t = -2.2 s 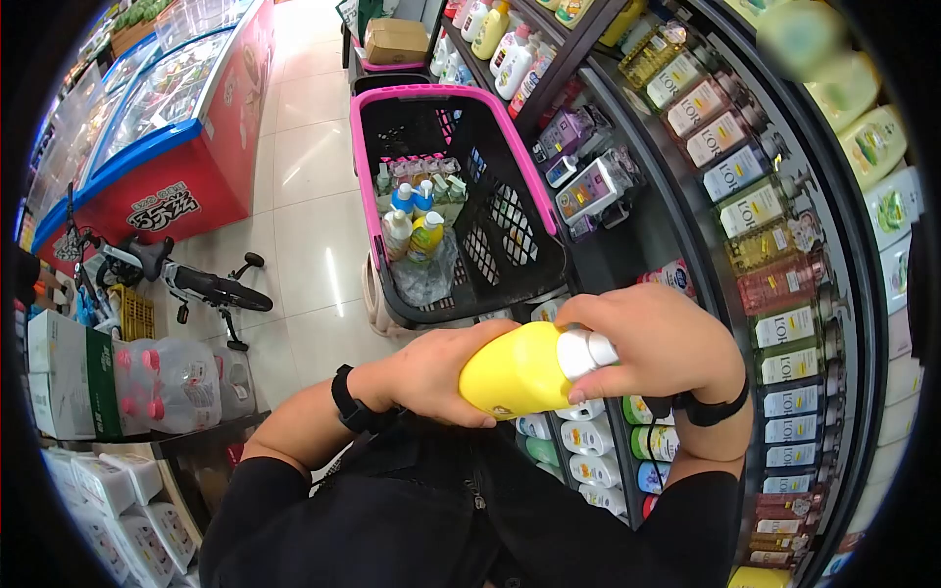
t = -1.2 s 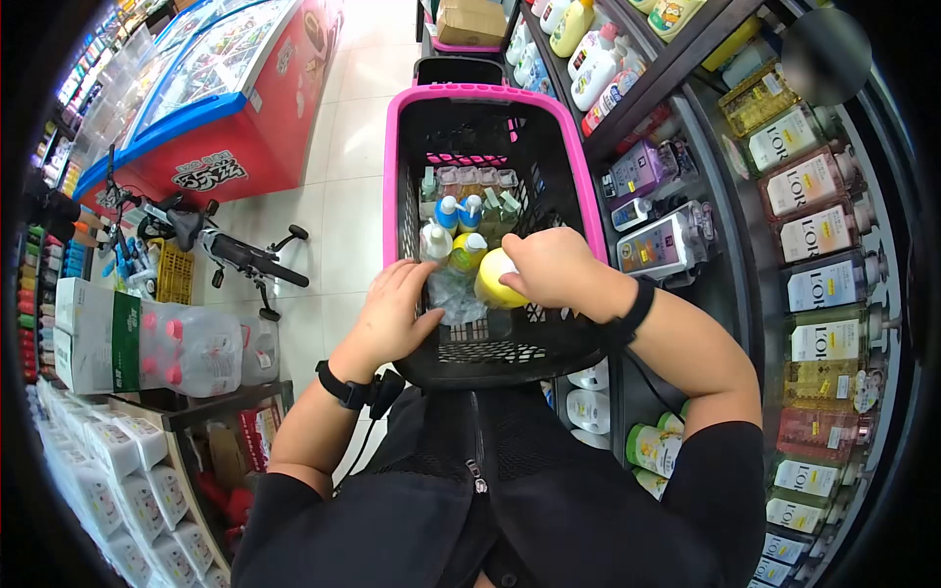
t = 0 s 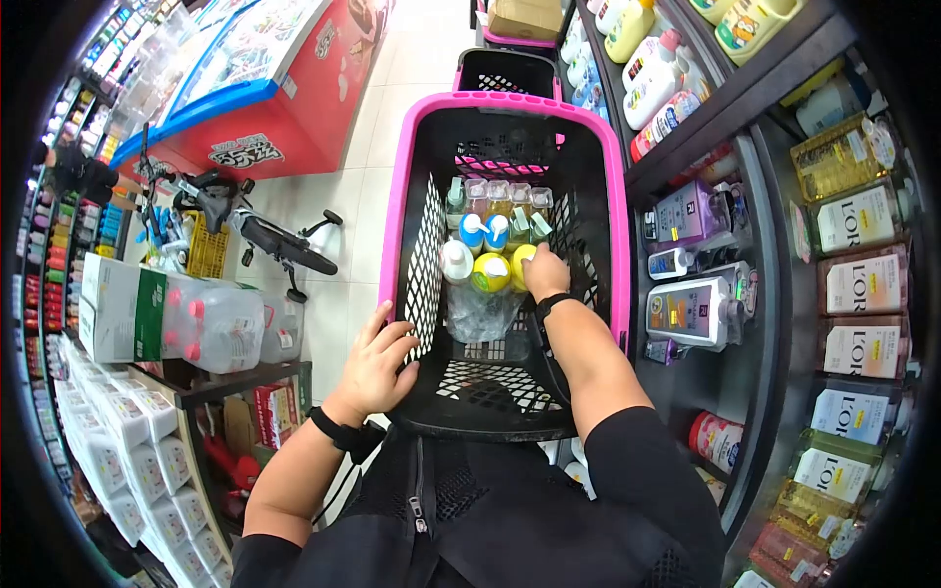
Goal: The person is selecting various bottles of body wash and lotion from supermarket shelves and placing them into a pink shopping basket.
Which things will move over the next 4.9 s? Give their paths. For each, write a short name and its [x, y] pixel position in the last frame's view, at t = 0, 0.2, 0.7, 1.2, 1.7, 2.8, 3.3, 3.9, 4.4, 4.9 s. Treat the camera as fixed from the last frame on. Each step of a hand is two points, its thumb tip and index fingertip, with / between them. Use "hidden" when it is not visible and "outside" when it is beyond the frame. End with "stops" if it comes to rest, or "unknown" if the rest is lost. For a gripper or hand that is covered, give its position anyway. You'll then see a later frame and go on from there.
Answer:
yellow pump bottle: hidden hidden hidden hidden hidden hidden outside outside outside [440, 466]
left hand: [411, 365]/[416, 345] [413, 365]/[417, 346] [413, 373]/[416, 349] [427, 439]/[427, 425] [560, 582]/[570, 583] outside outside outside outside/[447, 573] [435, 461]/[458, 386]
right hand: [524, 261]/[541, 255] [536, 260]/[543, 249] [535, 354]/[553, 338] outside unknown

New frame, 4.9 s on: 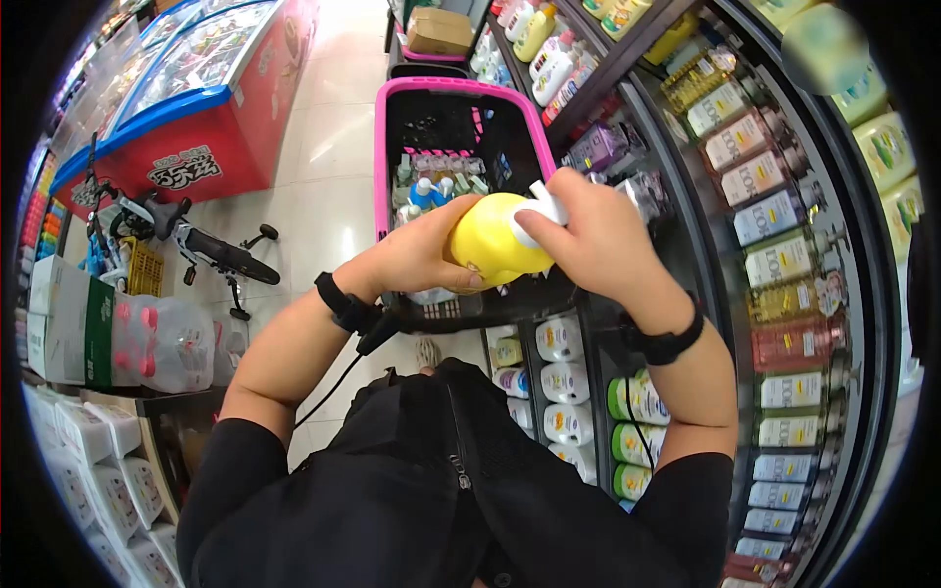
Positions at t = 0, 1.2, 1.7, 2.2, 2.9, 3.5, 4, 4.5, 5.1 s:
yellow pump bottle: [500, 240] [468, 251] [469, 250] [477, 257] stops
white bottle with grey pump: [640, 198] [640, 198] [640, 198] [640, 198] [620, 210] [605, 191] [470, 201] [447, 215] [421, 258]
left hand: [479, 278]/[487, 205] [412, 262]/[412, 238] [411, 259]/[416, 240] [407, 264]/[409, 253] [409, 261]/[411, 250] [426, 253]/[427, 224] [469, 246]/[452, 206] [458, 242]/[445, 207] [415, 262]/[415, 243]
right hand: [522, 219]/[557, 205] [480, 241]/[493, 237] [479, 244]/[484, 245] [557, 205]/[562, 210] [621, 208]/[645, 214] [614, 217]/[632, 184] [504, 213]/[496, 146] [471, 228]/[461, 203] [433, 254]/[429, 251]

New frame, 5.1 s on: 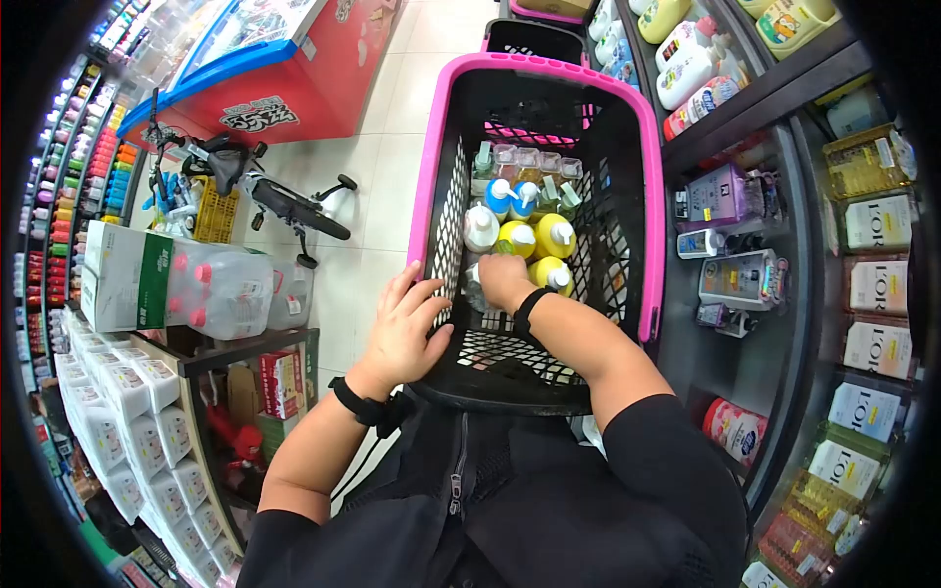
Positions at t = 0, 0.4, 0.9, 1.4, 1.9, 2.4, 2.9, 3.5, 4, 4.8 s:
white bottle with grey pump: [476, 284] [484, 283] [495, 273] stops
purple bottle with black pump: [716, 196] [716, 196] [716, 196] [721, 199] [719, 189] [725, 222] [534, 283] [515, 311] [476, 305] [466, 304]
left hand: [444, 327]/[447, 305] [444, 325]/[448, 305] [447, 327]/[451, 308] [446, 328]/[449, 311] [445, 330]/[447, 311] [448, 329]/[449, 309] [527, 355]/[519, 243] [517, 351]/[524, 287] [447, 341]/[450, 314] [449, 337]/[449, 323]
right hand: [493, 279]/[491, 272] [492, 265]/[492, 263] [509, 236]/[508, 226] [732, 218]/[763, 221] [720, 200]/[746, 208] [737, 250]/[774, 233] [557, 349]/[566, 262] [550, 339]/[538, 295] [498, 309]/[496, 299] [467, 287]/[468, 279]

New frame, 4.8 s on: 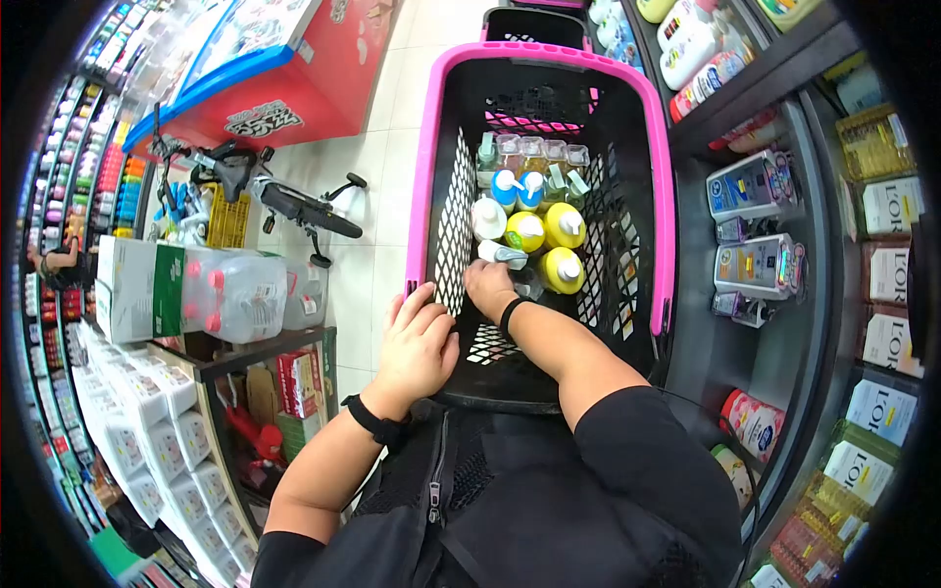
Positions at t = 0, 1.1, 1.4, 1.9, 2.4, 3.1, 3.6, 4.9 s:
purple bottle with black pump: [476, 298] [495, 297] [495, 297] [495, 297] [495, 297] [495, 297] [495, 297] hidden
pale green floral pump bottle: hidden [679, 511] [679, 511] [679, 511] [671, 514] [675, 528] [639, 539] [579, 358]
left hand: [452, 336]/[452, 322] [458, 363]/[460, 342] [452, 359]/[458, 339] [527, 463]/[547, 459] [675, 527]/[713, 510] [659, 548]/[702, 531] [611, 578]/[666, 547] [582, 369]/[575, 341]
right hand: [477, 282]/[477, 273] [513, 333]/[529, 320] [573, 457]/[595, 448] [573, 514]/[594, 509] [568, 556]/[580, 550] [587, 550]/[602, 543] [596, 555]/[660, 534] [572, 392]/[601, 356]

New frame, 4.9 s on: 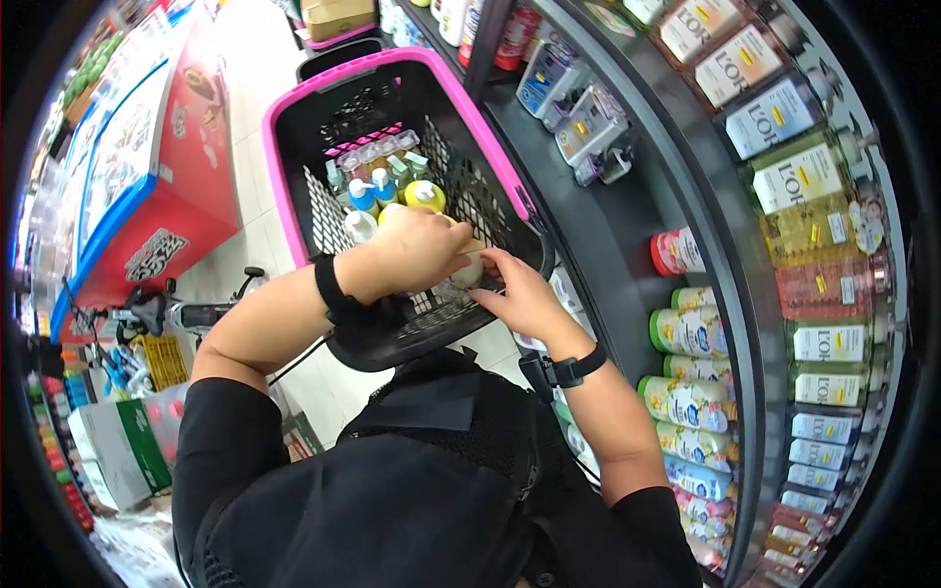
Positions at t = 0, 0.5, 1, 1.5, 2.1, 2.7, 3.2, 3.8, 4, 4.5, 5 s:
pale green floral pump bottle: [687, 404] [687, 404] [687, 404] [687, 404] [687, 404] [681, 406] [667, 410] [627, 357] [583, 333] [455, 265] [447, 285]
left hand: [461, 263]/[443, 245] [470, 278]/[463, 262] [480, 264]/[474, 254] [472, 271]/[467, 248] [658, 390]/[681, 362] [676, 415]/[691, 402] [663, 430]/[680, 397] [664, 368]/[673, 249] [591, 400]/[622, 294] [434, 270]/[444, 235] [439, 287]/[436, 269]
right hand: [477, 295]/[482, 254] [547, 344]/[557, 321] [552, 439]/[553, 437] [641, 424]/[658, 423] [659, 424]/[691, 426] [662, 435]/[686, 426] [651, 433]/[680, 403] [615, 409]/[648, 324] [551, 373]/[591, 273] [472, 288]/[484, 233] [574, 360]/[584, 344]

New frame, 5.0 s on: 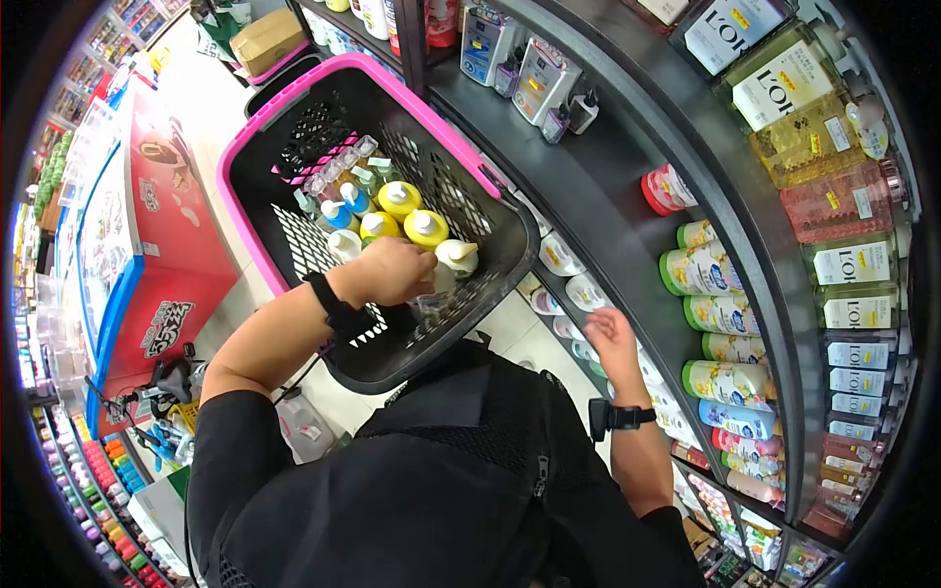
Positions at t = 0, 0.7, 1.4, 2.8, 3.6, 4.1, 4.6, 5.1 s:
pale green floral pump bottle: [435, 287] [447, 286] [412, 284] hidden hidden hidden hidden [430, 282]
pale green floral pump bottle: [723, 381] [723, 381] [723, 381] [724, 386] [689, 392] [643, 341] [418, 273] [405, 314]
left hand: [426, 291]/[419, 273] [437, 287]/[436, 279] [429, 283]/[424, 277] [619, 295]/[637, 284] [706, 398]/[723, 373] [629, 381]/[648, 331] [389, 305]/[378, 265] [391, 327]/[384, 307]
right hand: [587, 328]/[593, 309] [583, 431]/[588, 430] [653, 401]/[661, 400] [712, 386]/[740, 392] [664, 413]/[698, 389] [606, 359]/[655, 306] [432, 307]/[430, 242] [582, 319]/[592, 293]

